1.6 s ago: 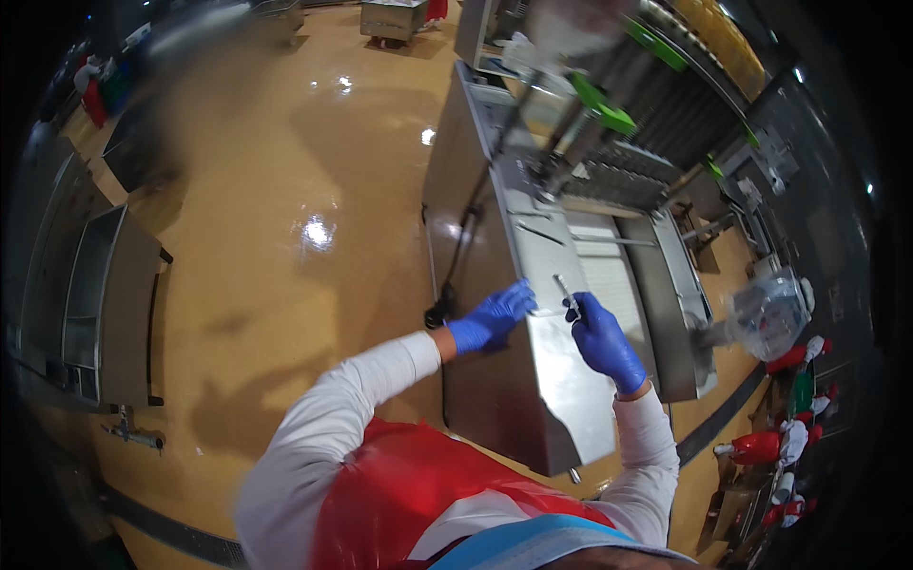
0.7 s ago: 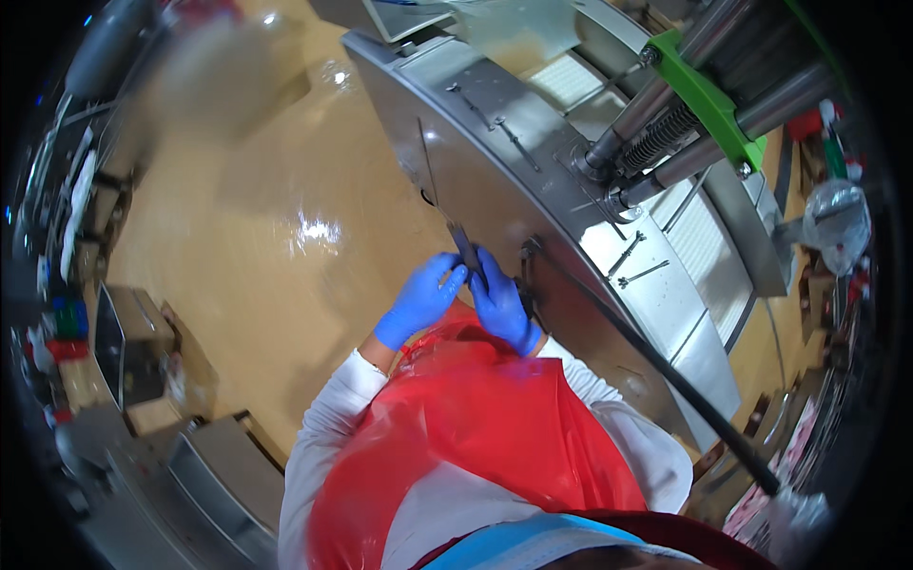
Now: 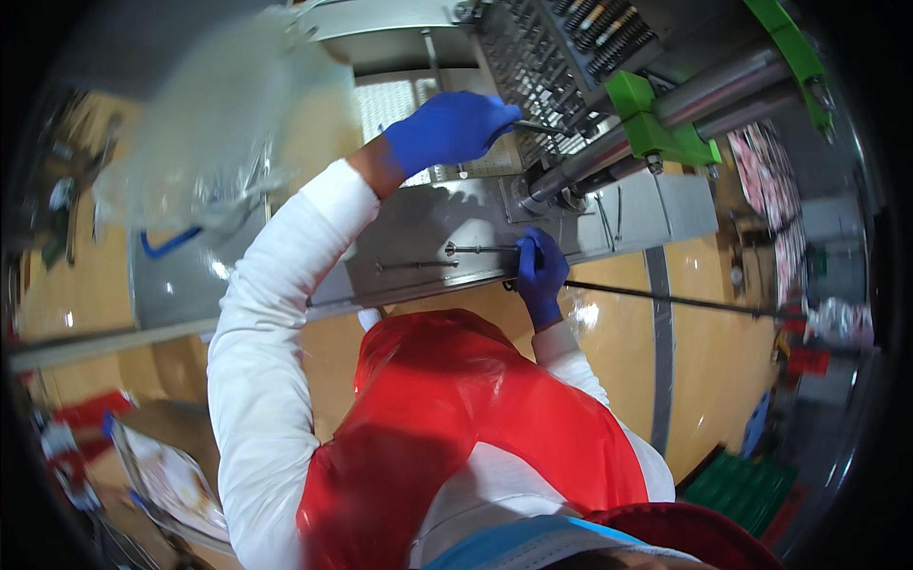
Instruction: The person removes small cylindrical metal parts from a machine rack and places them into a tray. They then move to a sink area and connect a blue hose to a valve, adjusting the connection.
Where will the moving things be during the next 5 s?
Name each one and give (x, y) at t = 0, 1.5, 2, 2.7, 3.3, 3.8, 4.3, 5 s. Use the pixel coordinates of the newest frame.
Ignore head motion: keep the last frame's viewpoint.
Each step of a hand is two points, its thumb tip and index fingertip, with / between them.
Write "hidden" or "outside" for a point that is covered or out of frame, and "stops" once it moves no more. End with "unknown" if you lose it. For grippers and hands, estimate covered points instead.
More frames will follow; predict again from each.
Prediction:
flat metal bar tool: (519, 125) (569, 120) (556, 117) (567, 158) (569, 153) (573, 149) (578, 144) (563, 151)
left hand: (509, 126)/(507, 119) (548, 119)/(553, 113) (540, 119)/(537, 111) (490, 103)/(493, 84) (541, 135)/(542, 126) (544, 146)/(550, 140) stops
right hand: (525, 241)/(528, 230) (520, 237)/(524, 229) (521, 228)/(527, 217) (556, 174)/(561, 182) (564, 170)/(570, 179) (564, 168)/(566, 179) (568, 159)/(573, 171) (558, 163)/(564, 175)

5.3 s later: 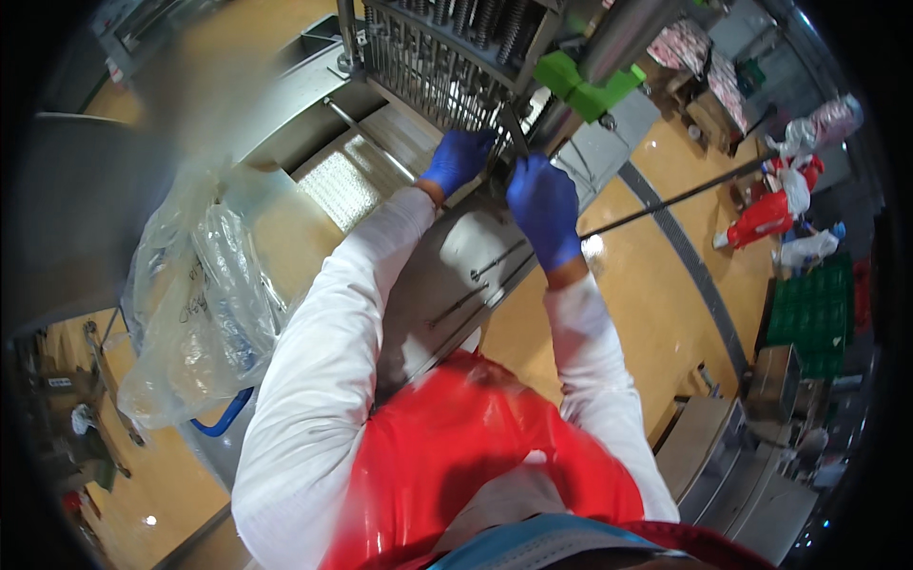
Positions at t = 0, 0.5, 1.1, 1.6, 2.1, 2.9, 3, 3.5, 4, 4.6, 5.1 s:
flat metal bar tool: (519, 142) (557, 152) (524, 133) (525, 150) (527, 122) (524, 144) (526, 128) (523, 151) (523, 119) (499, 136) (506, 107)
left hand: (490, 146)/(496, 137) (452, 142)/(453, 142) (416, 156)/(403, 156) (419, 156)/(408, 158) (417, 160)/(405, 162) (421, 156)/(410, 158) (417, 159)/(406, 161) (419, 159)/(408, 160) (414, 160)/(402, 160) (500, 158)/(494, 173) (503, 114)/(491, 107)
right hand: (518, 158)/(528, 163) (556, 188)/(560, 190) (522, 154)/(533, 162) (527, 156)/(535, 164) (525, 142)/(533, 149) (523, 165)/(534, 171) (528, 154)/(536, 158) (518, 165)/(531, 172) (523, 150)/(526, 158) (471, 216)/(473, 197) (496, 247)/(500, 235)

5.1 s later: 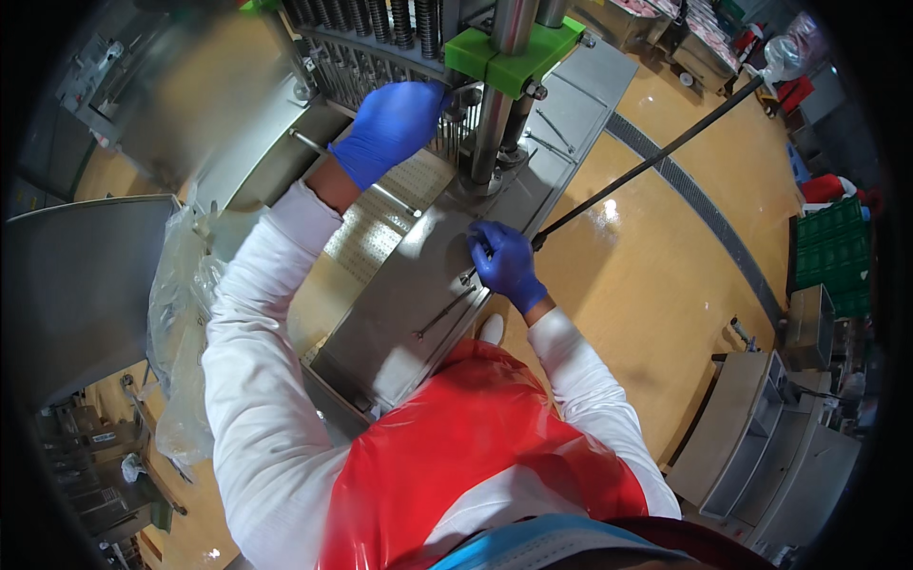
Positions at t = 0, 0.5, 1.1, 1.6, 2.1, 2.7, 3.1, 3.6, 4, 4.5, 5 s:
flat metal bar tool: (447, 98) (440, 106) (444, 117) (446, 109) (449, 100) (386, 86) (396, 82) (384, 85) (377, 91) (375, 83) (373, 67)
left hand: (444, 106)/(432, 102) (429, 117)/(421, 113) (435, 128)/(423, 129) (435, 122)/(427, 135) (438, 116)/(426, 114) (370, 94)/(365, 92) (390, 88)/(380, 88) (379, 91)/(369, 96) (369, 102)/(361, 107) (364, 87)/(356, 89) (367, 76)/(367, 76)

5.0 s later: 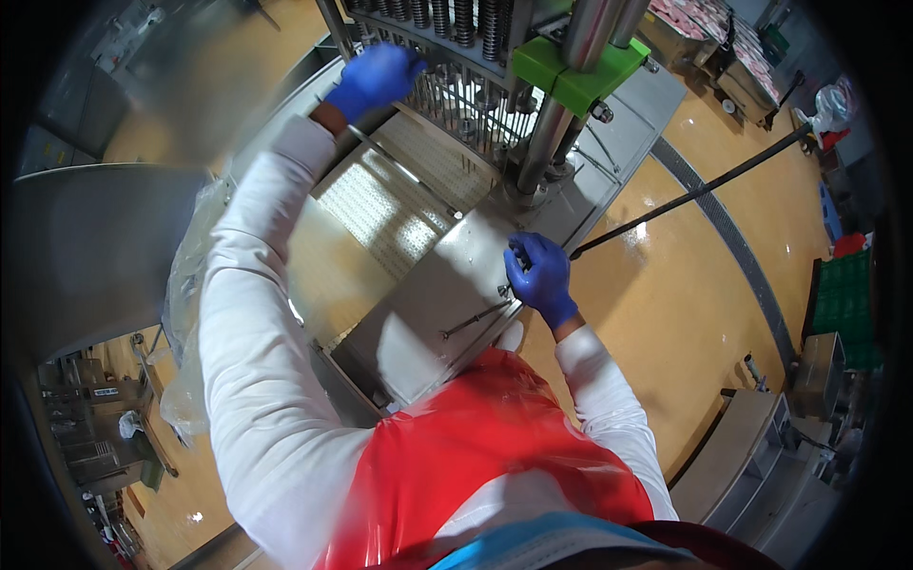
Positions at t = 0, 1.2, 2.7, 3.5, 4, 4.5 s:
flat metal bar tool: (429, 61) (409, 131) (444, 49) (469, 87) (456, 97) (433, 20)
left hand: (424, 70)/(423, 70) (403, 140)/(391, 140) (440, 183)/(441, 180) stops
right hand: (512, 254)/(515, 243) (510, 251)/(513, 240) (457, 75)/(467, 81) (461, 92)/(473, 99) (460, 93)/(475, 99) (441, 56)/(456, 44)

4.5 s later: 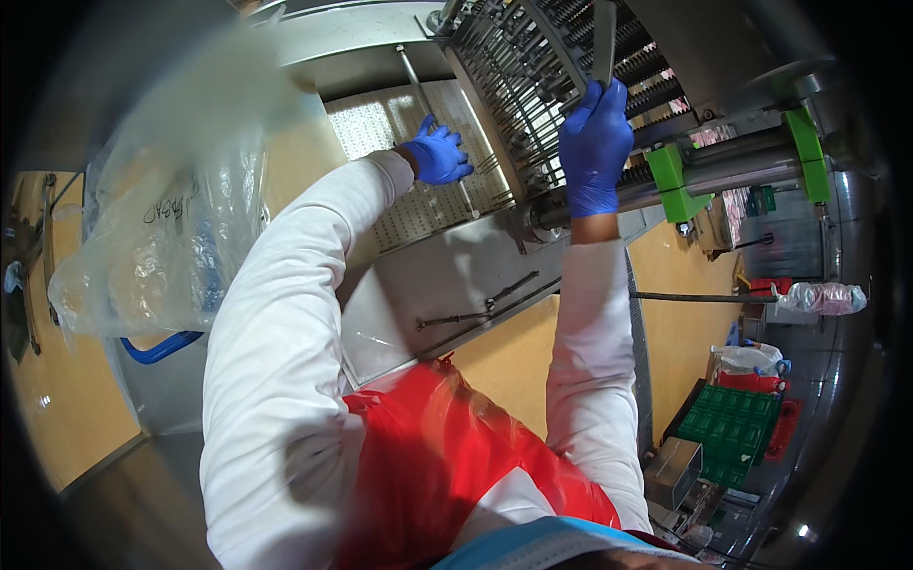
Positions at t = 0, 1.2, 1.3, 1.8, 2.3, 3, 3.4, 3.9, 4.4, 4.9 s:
flat metal bar tool: (602, 57) (545, 145) (568, 122) (583, 78) (571, 130) (572, 113) (599, 66) (567, 112) (591, 61) (566, 124)
right hand: (584, 87)/(599, 88) (556, 152)/(559, 116) (563, 147)/(570, 112) (593, 113)/(599, 84) (569, 136)/(572, 129) (565, 114)/(574, 121) (593, 87)/(605, 84) (575, 119)/(579, 123) (590, 82)/(597, 76) (566, 120)/(573, 123)

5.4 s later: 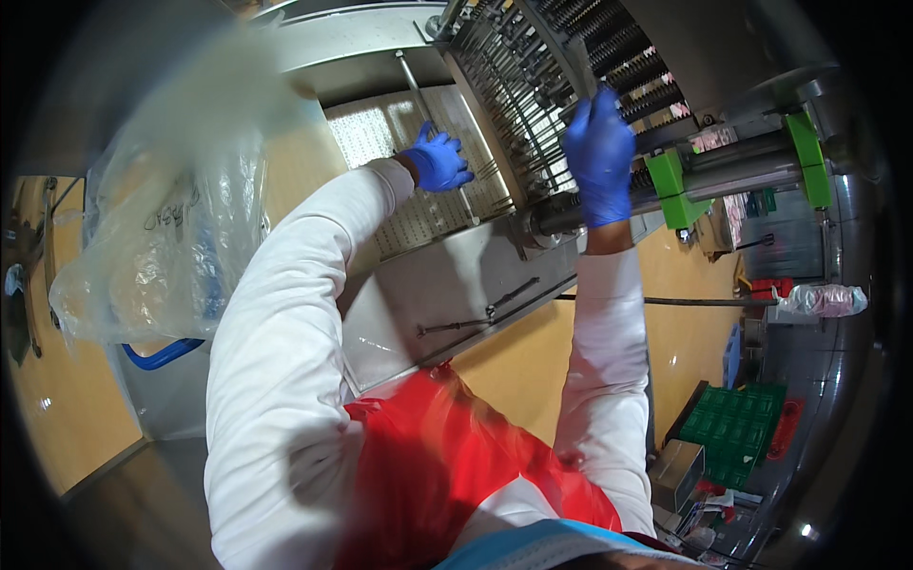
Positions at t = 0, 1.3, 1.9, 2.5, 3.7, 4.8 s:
flat metal bar tool: (585, 77) (612, 55) (572, 75) (566, 104) (562, 111) (551, 107)
right hand: (584, 104)/(590, 92) (584, 104)/(601, 55) (573, 115)/(587, 65) (572, 134)/(584, 82) (566, 145)/(575, 95) (562, 148)/(559, 108)

